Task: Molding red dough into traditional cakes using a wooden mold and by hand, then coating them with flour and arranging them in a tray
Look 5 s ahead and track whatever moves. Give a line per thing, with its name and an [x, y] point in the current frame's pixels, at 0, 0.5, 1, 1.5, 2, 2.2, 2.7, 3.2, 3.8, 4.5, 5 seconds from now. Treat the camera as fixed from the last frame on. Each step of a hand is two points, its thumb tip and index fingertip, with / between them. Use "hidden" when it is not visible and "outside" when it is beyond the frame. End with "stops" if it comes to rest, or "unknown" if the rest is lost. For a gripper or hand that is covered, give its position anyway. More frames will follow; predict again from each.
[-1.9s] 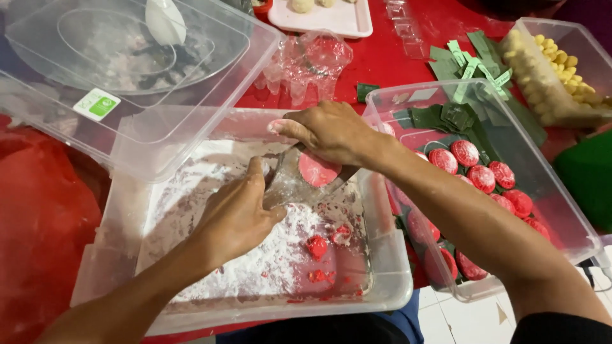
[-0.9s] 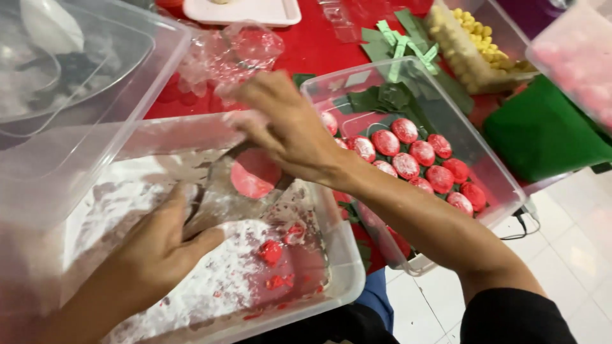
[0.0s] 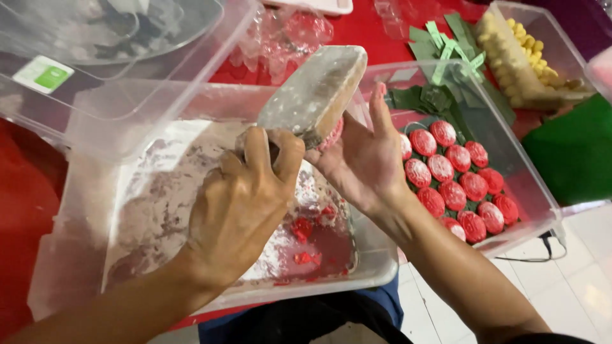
wooden cake mold: [308, 97] [213, 199] [195, 224] [201, 226] [207, 228] stops
round red molded cake: [332, 135] [390, 107] [451, 91] [451, 96] [448, 102] [441, 108] [397, 110] [384, 122] [373, 118] [357, 113] [357, 113]
left hand: [252, 147]/[267, 124] [184, 260]/[173, 222] [197, 207]/[190, 191] [386, 91]/[382, 98] [380, 100]/[381, 103] [367, 117]/[376, 113] [366, 125]/[361, 126] [361, 123]/[359, 124] [383, 109]/[389, 109] [216, 146]/[228, 142] [230, 157]/[236, 156]
right hand: [382, 87]/[310, 86] [416, 98]/[379, 81] [464, 74]/[451, 71] [466, 70]/[457, 73] [461, 76]/[454, 78] [449, 83]/[447, 83] [400, 111]/[399, 90] [387, 114]/[384, 97] [386, 115]/[385, 115] [319, 205]/[300, 202] [303, 232]/[284, 241]

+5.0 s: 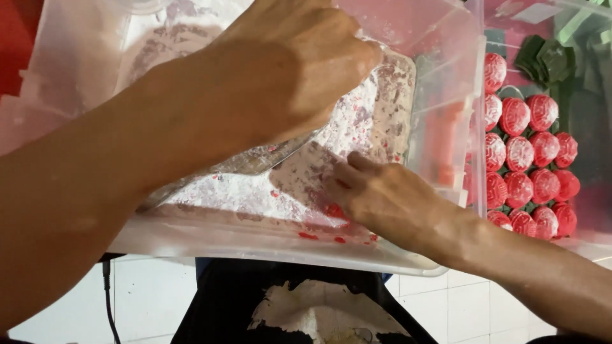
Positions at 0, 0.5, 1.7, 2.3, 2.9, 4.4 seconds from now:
left hand: [333, 71]/[345, 74] [330, 83]/[343, 95] [309, 102]/[323, 97] [308, 92]/[318, 96] [316, 96]/[314, 102] [321, 74]/[331, 84]
right hand: [359, 191]/[333, 192] [354, 196]/[352, 199] [391, 214]/[350, 208] [374, 222]/[343, 226] [364, 228]/[341, 211] [385, 225]/[330, 200]

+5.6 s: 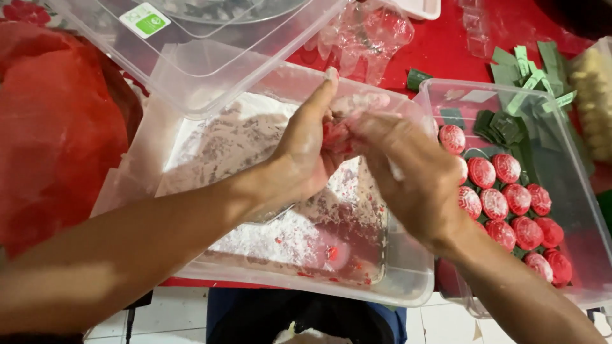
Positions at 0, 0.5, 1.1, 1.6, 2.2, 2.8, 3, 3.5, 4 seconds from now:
lump of red dough: [337, 136] [327, 141] [344, 146] [354, 147] hidden hidden hidden hidden [341, 162]
left hand: [330, 77]/[348, 117] [338, 68]/[376, 71] [343, 94]/[368, 84] [351, 120]/[381, 147] [369, 139]/[380, 139] [376, 109]/[383, 101] [375, 109]/[379, 111] [368, 125]/[378, 122] [332, 103]/[344, 160]
right hand: [361, 139]/[355, 122] [350, 181]/[333, 141] [341, 166]/[344, 128] [356, 152]/[356, 130] [371, 267]/[343, 260] [368, 272]/[350, 262] [362, 270]/[360, 266] [350, 259]/[348, 252] [372, 196]/[367, 169]

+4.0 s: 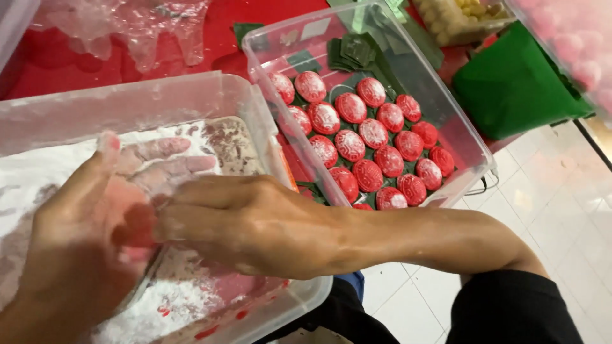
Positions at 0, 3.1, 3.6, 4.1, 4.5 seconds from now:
lump of red dough: [140, 226] hidden hidden [152, 191] [133, 187]
right hand: [197, 248]/[154, 235] [463, 67]/[465, 53] [445, 62]/[450, 63] [392, 96]/[389, 73] [190, 205]/[111, 165]

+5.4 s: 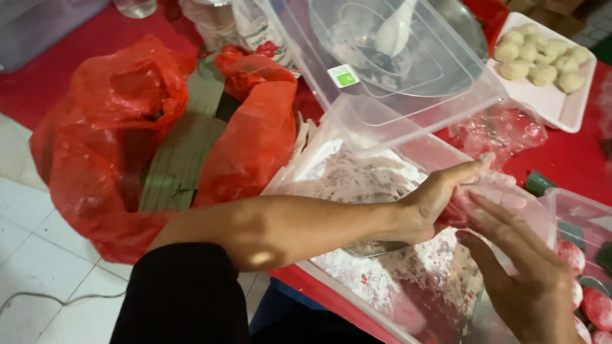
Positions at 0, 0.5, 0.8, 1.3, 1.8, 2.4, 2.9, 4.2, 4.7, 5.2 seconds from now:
lump of red dough: [453, 210] [436, 196] [438, 193] [441, 196] [443, 210] [431, 217] [435, 217] [376, 204] hidden hidden
left hand: [483, 164]/[499, 156] [467, 135]/[491, 168] [471, 131]/[506, 149] [479, 165]/[490, 175] [484, 167]/[508, 172] [470, 165]/[480, 174] [469, 160]/[497, 188] [365, 168]/[369, 160] unknown
right hand: [462, 244]/[463, 210] [461, 233]/[455, 203] [456, 236]/[449, 197] [469, 231]/[458, 198] [443, 231]/[444, 209] [441, 233]/[444, 212] [445, 242]/[456, 205] [424, 229]/[433, 212] [410, 233]/[417, 213] [420, 242]/[429, 217]

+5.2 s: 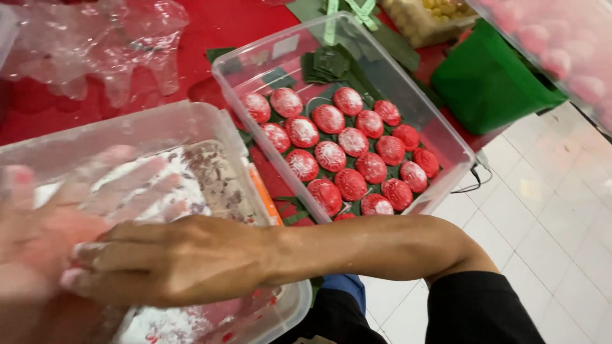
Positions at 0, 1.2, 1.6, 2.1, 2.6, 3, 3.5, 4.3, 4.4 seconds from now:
lump of red dough: hidden [103, 243] [86, 247] [87, 238] [105, 242] [105, 241] [109, 241] [134, 249] [142, 256]
stack of banana leaf pieces: [326, 64] [326, 64] [326, 64] [316, 62] [310, 63] [326, 22] [325, 56] [339, 25] outside
long banana leaf strip: hidden hidden hidden hidden hidden [346, 72] [352, 71] [363, 68] [359, 46]
left hand: outside/[15, 250] [70, 185]/[143, 183] [80, 178]/[124, 200] [78, 169]/[138, 192] [109, 183]/[158, 198] [108, 183]/[160, 198] [115, 185]/[157, 198] [160, 199]/[191, 207] [167, 215]/[192, 212]
right hand: [126, 276]/[69, 274] [116, 263]/[74, 260] [155, 187]/[110, 165] [324, 63]/[347, 55] [311, 66]/[330, 53] [331, 31]/[337, 6] [330, 60]/[335, 52] [350, 31]/[347, 5] [356, 9]/outside

